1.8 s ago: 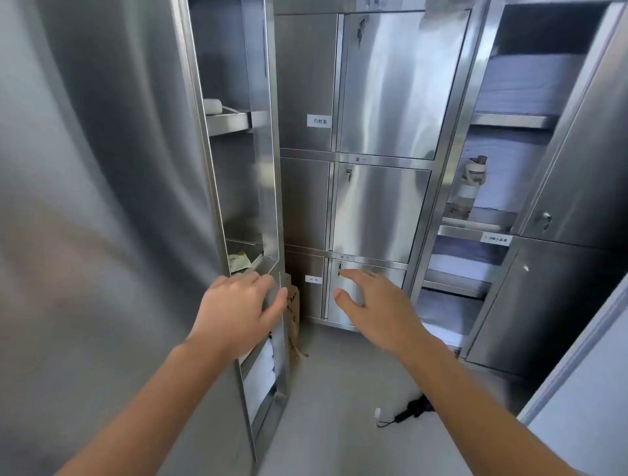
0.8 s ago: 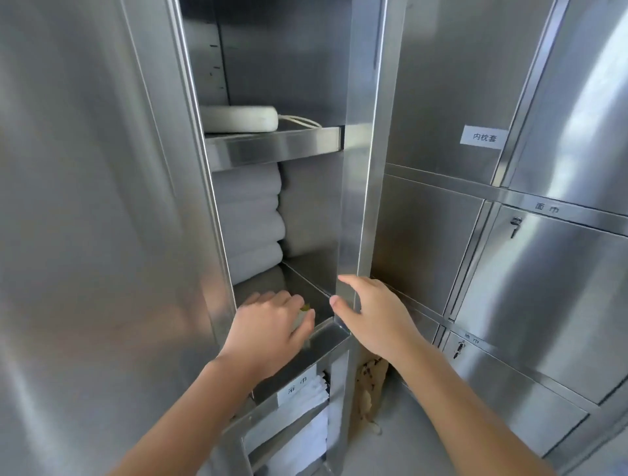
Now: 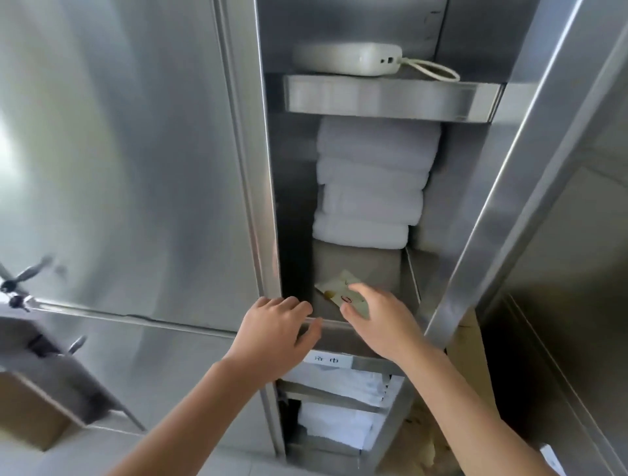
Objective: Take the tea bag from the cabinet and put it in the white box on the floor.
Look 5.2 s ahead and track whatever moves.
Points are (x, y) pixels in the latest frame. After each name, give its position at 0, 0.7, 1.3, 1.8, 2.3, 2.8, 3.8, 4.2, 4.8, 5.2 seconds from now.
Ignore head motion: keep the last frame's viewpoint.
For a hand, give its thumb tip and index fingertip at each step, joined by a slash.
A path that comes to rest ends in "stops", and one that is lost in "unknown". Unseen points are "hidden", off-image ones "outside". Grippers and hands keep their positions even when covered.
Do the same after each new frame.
pale green tea bag packet: (342, 292) (342, 292) (336, 311) (357, 301) (357, 294) (296, 338) outside outside outside outside
left hand: (320, 316)/(313, 315) (314, 325)/(307, 329) (311, 331)/(303, 337) (327, 303)/(320, 310) (315, 297)/(307, 303) (249, 352)/(244, 360) outside outside outside outside
right hand: (343, 300)/(349, 282) (334, 312)/(352, 282) (345, 328)/(345, 310) (376, 301)/(371, 294) (376, 295)/(374, 289) (313, 336)/(310, 332) outside outside outside outside

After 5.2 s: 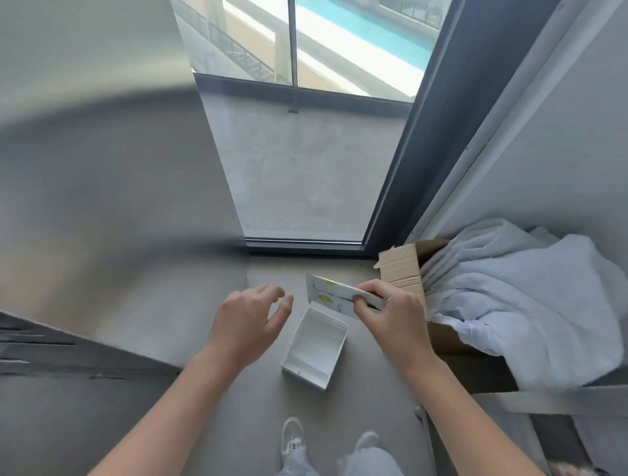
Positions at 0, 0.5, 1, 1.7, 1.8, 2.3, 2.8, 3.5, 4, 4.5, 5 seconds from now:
pale green tea bag packet: (341, 296) (334, 274) (334, 300) (308, 362) (304, 361) (303, 357) (311, 340) (314, 346) stops
left hand: (288, 296)/(283, 303) (295, 279)/(288, 291) (299, 288)/(291, 296) (280, 354)/(274, 360) (280, 356)/(275, 362) (281, 346)/(275, 353) (284, 337)/(279, 345) (287, 337)/(282, 343) (290, 342)/(284, 347) (303, 333)/(298, 335) (325, 303)/(321, 308)
right hand: (356, 298)/(354, 296) (348, 269)/(346, 270) (343, 299)/(341, 300) (314, 363)/(313, 364) (309, 363)/(307, 363) (307, 357)/(305, 357) (314, 347)/(312, 343) (309, 356)/(309, 351) (309, 352)/(310, 347) (321, 336)/(327, 332) (375, 330)/(388, 317)

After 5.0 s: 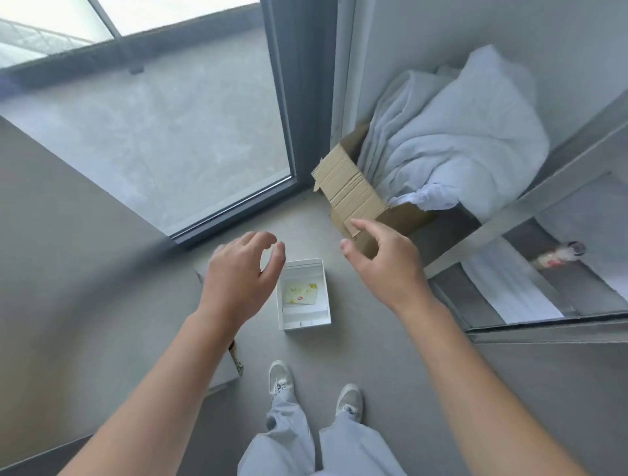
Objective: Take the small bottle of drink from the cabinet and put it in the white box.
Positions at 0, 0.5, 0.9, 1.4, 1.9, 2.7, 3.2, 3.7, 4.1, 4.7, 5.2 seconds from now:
small drink bottle with red foil cap: (559, 256) (559, 256) (559, 256) (559, 256) (559, 256) (559, 256) (562, 255) (571, 269) (600, 304) (578, 257) (374, 200)
left hand: (277, 244)/(276, 252) (465, 239)/(428, 226) outside/(601, 225) outside outside/(612, 224) (564, 237)/(544, 243) (549, 241)/(530, 249) (556, 233)/(532, 242) (567, 277)/(541, 275) (522, 256)/(488, 249) (318, 210)/(302, 211)
right hand: (345, 239)/(351, 219) (555, 231)/(567, 189) outside outside outside (572, 257)/(583, 258) (542, 255)/(554, 262) (556, 266)/(571, 271) (585, 299)/(600, 302) (557, 265)/(577, 250) (356, 221)/(372, 195)

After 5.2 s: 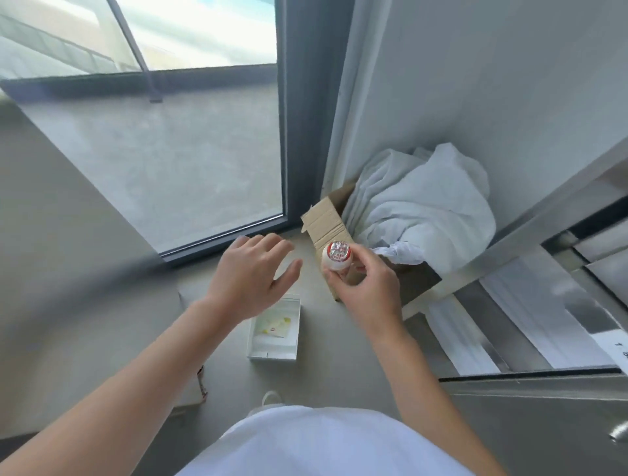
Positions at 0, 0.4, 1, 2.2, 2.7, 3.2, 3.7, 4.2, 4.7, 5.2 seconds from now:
small drink bottle with red foil cap: (338, 257) (238, 233) (241, 223) (269, 316) (270, 311) (286, 318) (285, 316) (290, 322) stops
left hand: (296, 259)/(285, 257) (198, 255)/(191, 258) (215, 235)/(209, 248) (251, 327)/(249, 332) (248, 321)/(247, 326) (259, 314)/(258, 318) (261, 312)/(260, 316) (262, 313)/(261, 317) (261, 316)/(260, 320) (259, 318)/(258, 323)
right hand: (323, 271)/(337, 253) (232, 250)/(237, 230) (242, 233)/(240, 222) (266, 323)/(269, 319) (268, 317)/(271, 313) (283, 320)/(288, 319) (280, 320)/(284, 319) (286, 326)/(295, 322) (282, 324)/(283, 321) (280, 321)/(282, 319)

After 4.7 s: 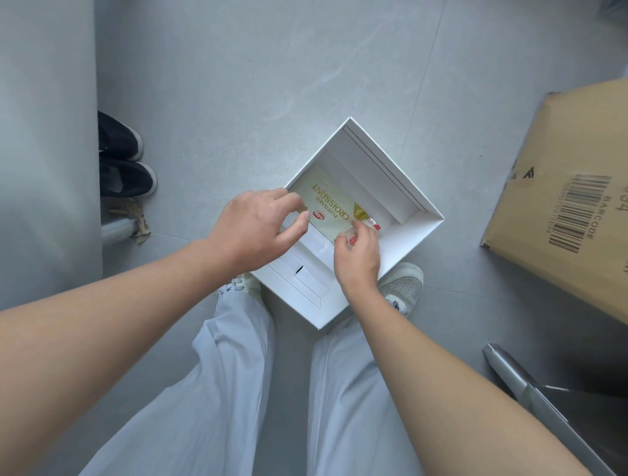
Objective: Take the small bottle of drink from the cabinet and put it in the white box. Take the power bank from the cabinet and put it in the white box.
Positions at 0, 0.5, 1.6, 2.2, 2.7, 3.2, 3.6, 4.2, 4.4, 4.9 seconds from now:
left hand: (305, 210)/(299, 209) (297, 217)/(288, 217) unknown

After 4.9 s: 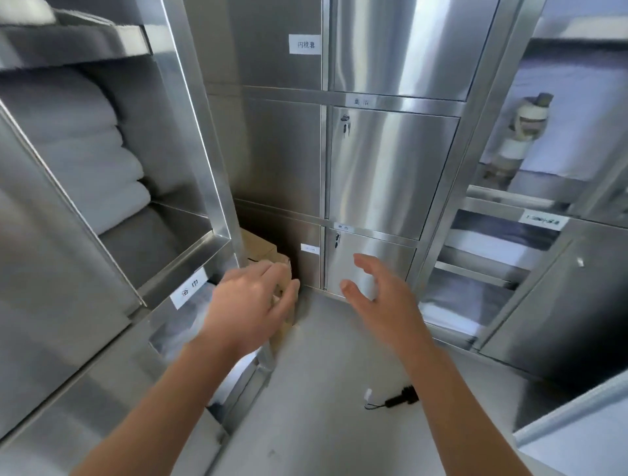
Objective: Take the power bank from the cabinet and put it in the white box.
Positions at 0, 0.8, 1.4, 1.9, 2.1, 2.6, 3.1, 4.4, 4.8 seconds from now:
left hand: (294, 281)/(286, 279) (434, 176)/(426, 182) (535, 81)/(529, 85) (434, 92)/(424, 95) (376, 99)/(365, 104) (238, 161)/(221, 172) (96, 200)/(83, 214) (122, 60)/(99, 73) outside
right hand: (344, 279)/(353, 253) (467, 189)/(483, 179) (577, 91)/(595, 76) (459, 84)/(465, 70) (400, 92)/(397, 80) (275, 140)/(254, 118) (167, 165)/(148, 135) (182, 56)/(156, 19) outside

